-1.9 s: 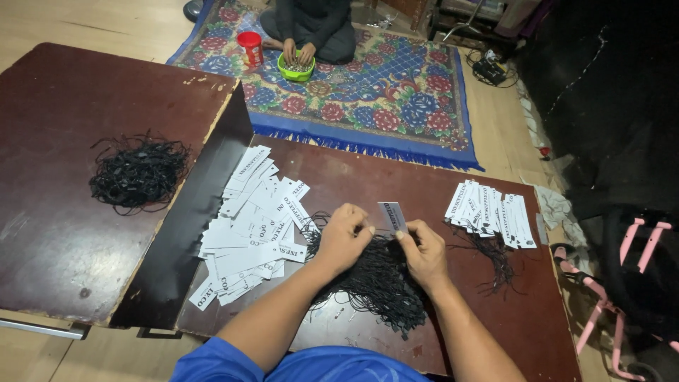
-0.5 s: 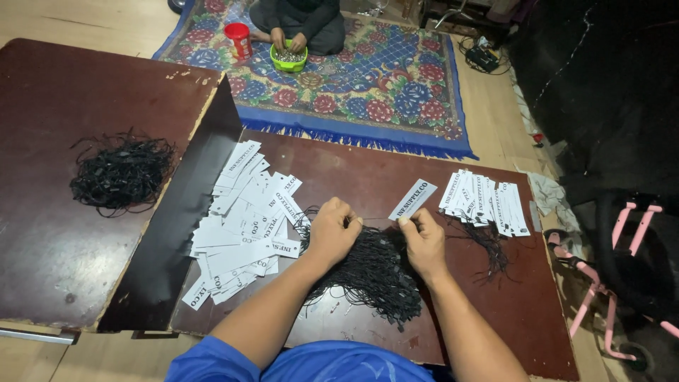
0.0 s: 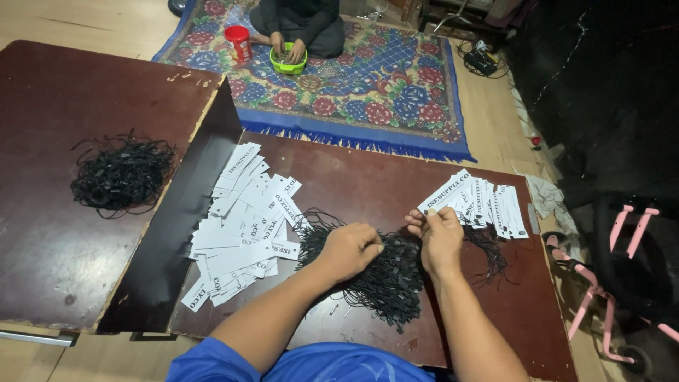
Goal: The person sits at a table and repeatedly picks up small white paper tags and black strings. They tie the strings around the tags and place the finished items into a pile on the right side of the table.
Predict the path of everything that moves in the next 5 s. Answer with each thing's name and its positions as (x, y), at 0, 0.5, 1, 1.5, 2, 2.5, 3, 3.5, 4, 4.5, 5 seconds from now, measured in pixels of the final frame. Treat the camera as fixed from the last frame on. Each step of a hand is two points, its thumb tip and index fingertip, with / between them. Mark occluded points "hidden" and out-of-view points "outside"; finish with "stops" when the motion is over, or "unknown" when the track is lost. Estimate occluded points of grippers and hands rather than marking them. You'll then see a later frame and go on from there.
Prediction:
white paper tag: (443, 191) (455, 189) (485, 194) (508, 206) hidden hidden hidden hidden hidden hidden hidden
black string: (401, 228) (424, 229) (443, 237) (445, 238) (439, 236) hidden hidden hidden hidden hidden hidden
left hand: (381, 247)/(376, 247) (386, 261)/(390, 256) (378, 251)/(386, 246) (352, 216)/(358, 211) (350, 216)/(354, 212) (353, 216)/(355, 212) (345, 216)/(348, 211) (353, 227)/(351, 222) (354, 227)/(352, 222) (354, 228)/(354, 221) (366, 235)/(361, 231)
right hand: (429, 210)/(430, 211) (441, 212)/(443, 212) (487, 219)/(487, 210) (498, 225)/(501, 225) (477, 213)/(480, 208) (426, 225)/(422, 218) (411, 225)/(407, 221) (382, 233)/(385, 229) (385, 231)/(391, 229) (386, 229)/(391, 228) (384, 227)/(382, 225)

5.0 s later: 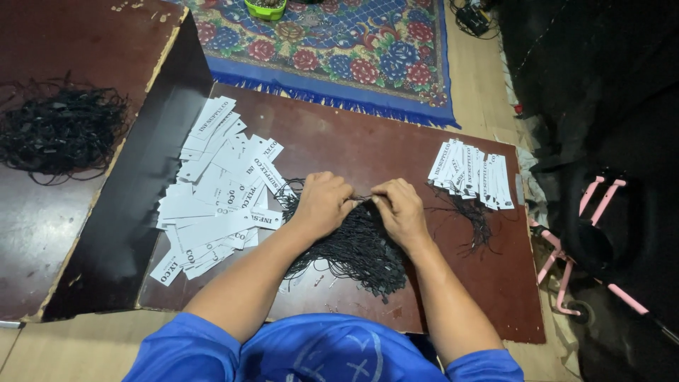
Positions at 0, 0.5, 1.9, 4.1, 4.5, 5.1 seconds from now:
black string: (363, 197) (369, 193) (363, 187) (379, 190) stops
left hand: (354, 204)/(349, 199) (349, 204)/(345, 195) (328, 170)/(328, 170) unknown
right hand: (374, 196)/(372, 194) (389, 195)/(388, 189) (403, 190)/(400, 183) (400, 181)/(400, 181) (398, 184)/(398, 186) (393, 184)/(394, 186)

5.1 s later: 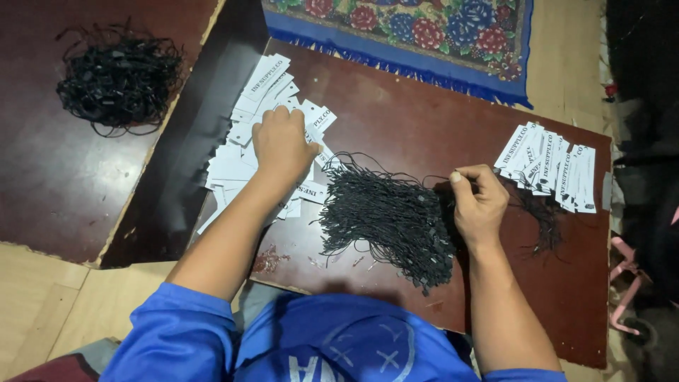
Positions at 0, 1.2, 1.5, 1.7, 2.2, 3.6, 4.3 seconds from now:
black string: (435, 177) (425, 181) (414, 181) (429, 177) (441, 183) (428, 190) (423, 168)
white paper tag: (317, 147) (323, 121) (384, 148) (421, 154) (428, 181) (416, 209) (447, 165)
left hand: (312, 144)/(299, 130) (316, 150)/(317, 133) (376, 162)/(381, 153) (408, 159)/(423, 148) (418, 192)/(435, 168) (417, 182)/(418, 187) (391, 159)/(395, 161)
right hand: (456, 171)/(456, 173) (441, 177)/(440, 176) (433, 177)/(430, 175) (441, 174)/(439, 172) (445, 173)/(442, 174) (425, 187)/(425, 191) (446, 180)/(446, 180)

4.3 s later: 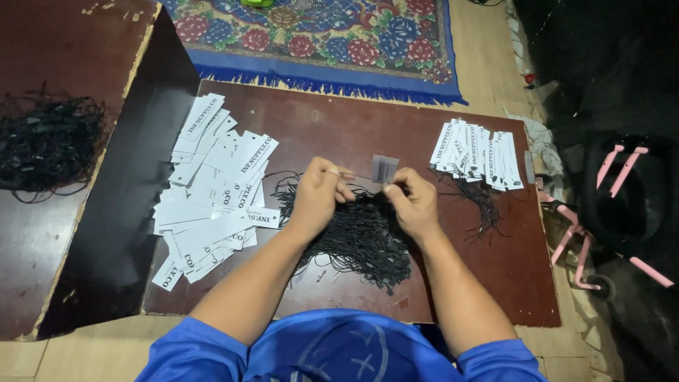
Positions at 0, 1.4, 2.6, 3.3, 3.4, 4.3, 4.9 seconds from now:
black string: (364, 177) (441, 194) hidden hidden hidden hidden hidden
white paper tag: (384, 171) (497, 140) hidden hidden hidden hidden hidden
black string: hidden hidden hidden hidden (384, 186) (368, 197) (367, 199)
left hand: (333, 173)/(338, 175) (393, 255)/(408, 237) (330, 174)/(332, 168) (346, 186)/(350, 174) (358, 193)/(362, 172) (367, 207)/(362, 198) (366, 204)/(362, 203)
right hand: (386, 184)/(387, 184) (500, 171)/(500, 159) (402, 192)/(402, 189) (404, 184)/(407, 183) (395, 186)/(394, 184) (374, 194)/(371, 190) (369, 200)/(363, 189)

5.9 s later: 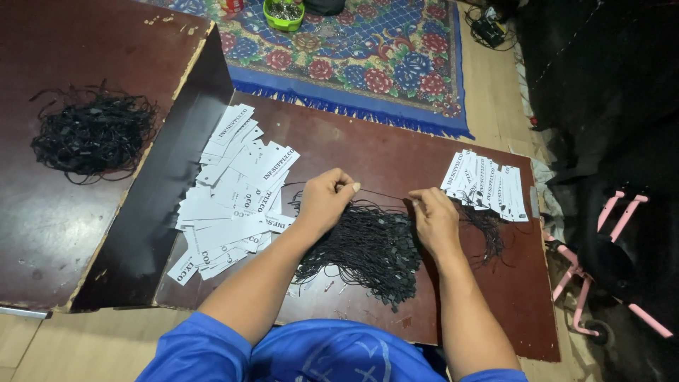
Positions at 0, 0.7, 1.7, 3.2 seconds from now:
black string: (383, 194) (378, 213) stops
left hand: (355, 189)/(352, 190) (375, 216)/(372, 208) (370, 203)/(362, 203) (375, 212)/(371, 215)
right hand: (415, 202)/(411, 197) (376, 223)/(376, 214) (390, 210)/(388, 210) (379, 214)/(380, 216)

